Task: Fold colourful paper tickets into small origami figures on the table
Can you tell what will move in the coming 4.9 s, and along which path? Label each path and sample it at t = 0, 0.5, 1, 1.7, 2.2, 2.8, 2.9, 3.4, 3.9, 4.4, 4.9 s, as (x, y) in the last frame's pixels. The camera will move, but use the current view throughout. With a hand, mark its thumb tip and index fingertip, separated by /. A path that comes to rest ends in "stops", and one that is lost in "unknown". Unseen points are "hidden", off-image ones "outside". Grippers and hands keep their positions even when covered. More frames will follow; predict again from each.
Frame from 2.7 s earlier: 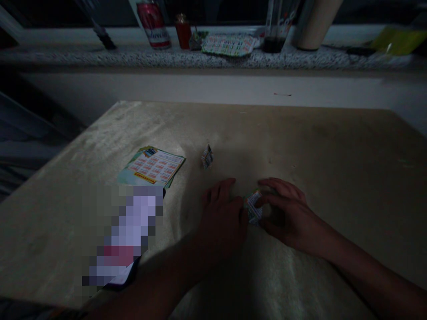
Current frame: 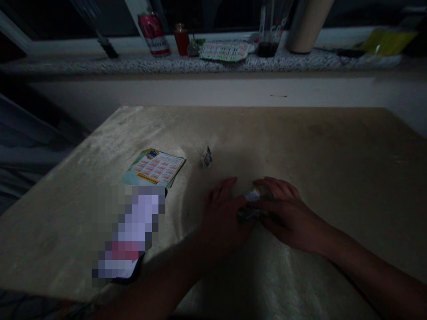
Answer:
printed paper ticket with triangular folds: (252, 205) (252, 205) (251, 204) (247, 206) (249, 205) (252, 204) (252, 205) (247, 214) (250, 195) (254, 207) (265, 221)
left hand: (252, 216)/(250, 202) (250, 216)/(251, 202) (241, 215)/(243, 211) (225, 214)/(227, 211) (242, 220)/(249, 211) (248, 208)/(248, 207) (251, 209)/(250, 210) (253, 208)/(246, 220) (233, 196)/(228, 207) (256, 212)/(258, 211) (260, 225)/(256, 227)
right hand: (265, 217)/(246, 204) (262, 216)/(246, 205) (261, 215)/(246, 204) (262, 216)/(245, 204) (261, 218)/(242, 205) (265, 208)/(259, 203) (265, 210)/(258, 205) (265, 213)/(257, 212) (274, 203)/(265, 203) (265, 208)/(260, 210) (273, 207)/(273, 215)

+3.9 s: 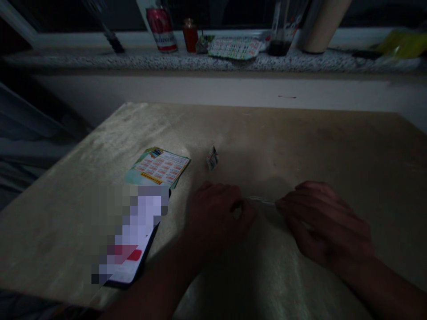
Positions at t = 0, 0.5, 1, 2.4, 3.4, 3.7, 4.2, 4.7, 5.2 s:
printed paper ticket with triangular folds: (260, 201) (263, 214) (277, 230) (268, 213) (265, 229) (257, 219) (258, 212) (258, 214) (258, 211)
left hand: (241, 201)/(236, 213) (265, 219)/(268, 219) (271, 234)/(267, 236) (266, 216)/(268, 219) (267, 210)/(261, 213) (253, 190)/(246, 196) (253, 194)/(249, 189) (243, 215)/(262, 204) (250, 220)/(260, 212)
right hand: (286, 211)/(278, 212) (276, 215)/(271, 218) (285, 216)/(285, 224) (273, 213)/(275, 218) (270, 222)/(274, 223) (281, 226)/(287, 231) (273, 206)/(272, 209) (267, 214)/(253, 207) (265, 222)/(255, 210)

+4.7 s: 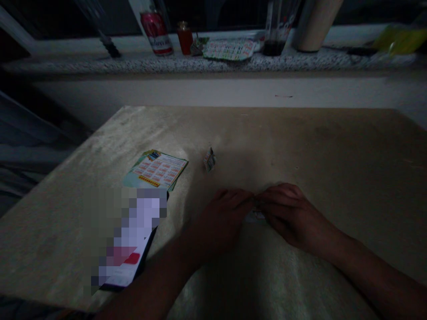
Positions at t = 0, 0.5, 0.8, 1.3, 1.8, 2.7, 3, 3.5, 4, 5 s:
printed paper ticket with triangular folds: (256, 215) (256, 211) (256, 211) (256, 212) (256, 210) (261, 211) (261, 211) (260, 211) (257, 207) (243, 214)
left hand: (242, 216)/(260, 205) (248, 221)/(258, 213) (246, 220)/(257, 212) (248, 223)/(258, 211) (246, 223)/(256, 214) (248, 227)/(259, 213) (248, 227)/(259, 215) (247, 227)/(260, 215) (245, 225)/(261, 214) (243, 197)/(238, 198)
right hand: (265, 215)/(251, 208) (263, 222)/(253, 211) (263, 222)/(251, 210) (262, 222)/(250, 208) (264, 216)/(254, 210) (249, 190)/(254, 192) (250, 192)/(255, 193) (270, 208)/(267, 200) (259, 210)/(249, 204) (255, 209)/(243, 195)

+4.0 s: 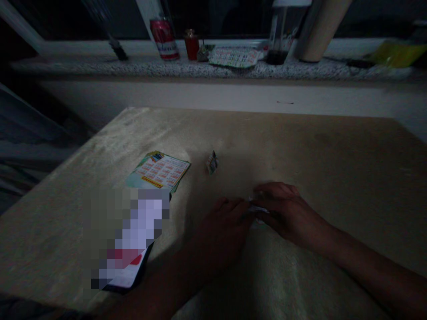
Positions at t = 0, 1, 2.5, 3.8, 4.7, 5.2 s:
printed paper ticket with triangular folds: (258, 210) (243, 217) (245, 219) (254, 218) (254, 214) (254, 214)
left hand: (246, 228)/(261, 217) (243, 200)/(239, 201) (242, 211)/(243, 212) (247, 238)/(248, 221) (248, 230)/(249, 228) (248, 227)/(250, 228)
right hand: (259, 214)/(249, 207) (256, 212)/(243, 198) (256, 212)/(245, 201) (267, 231)/(256, 223) (265, 227)/(261, 229) (263, 227)/(265, 228)

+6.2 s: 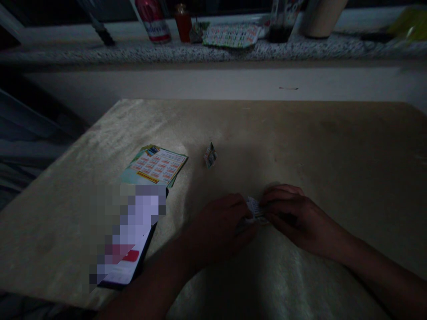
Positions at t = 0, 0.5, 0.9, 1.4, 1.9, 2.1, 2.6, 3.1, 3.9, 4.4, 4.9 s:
left hand: (258, 228)/(255, 224) (245, 222)/(247, 222) (243, 215)/(242, 219) (243, 210)/(240, 210) (244, 208)/(238, 208) (246, 208)/(239, 208) (245, 208)/(239, 209) (245, 208)/(238, 208) (256, 213)/(240, 210) (224, 212)/(225, 213) (238, 211)/(237, 198)
right hand: (267, 216)/(264, 221) (268, 226)/(260, 220) (266, 217)/(260, 216) (263, 209)/(264, 212) (261, 206)/(269, 214) (261, 206)/(270, 215) (258, 208)/(266, 213) (261, 209)/(268, 211) (272, 210)/(275, 212) (272, 209)/(275, 211) (269, 212)/(264, 203)

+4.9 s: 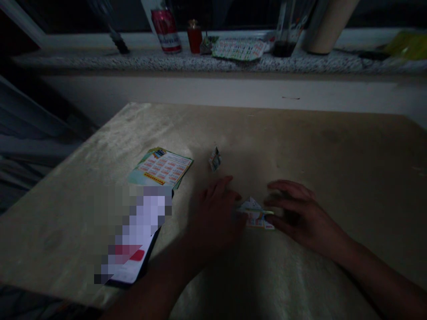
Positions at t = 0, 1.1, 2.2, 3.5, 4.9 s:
printed paper ticket with triangular folds: (254, 214) (261, 208) (260, 213) (263, 216) (254, 206)
left hand: (240, 214)/(240, 201) (257, 213)/(251, 211) (271, 230)/(258, 207) (251, 219)/(260, 221) (268, 219)/(265, 213)
right hand: (270, 216)/(266, 207) (274, 213)/(274, 205) (274, 223)/(272, 238) (286, 230)/(284, 225) (277, 222)/(284, 223)

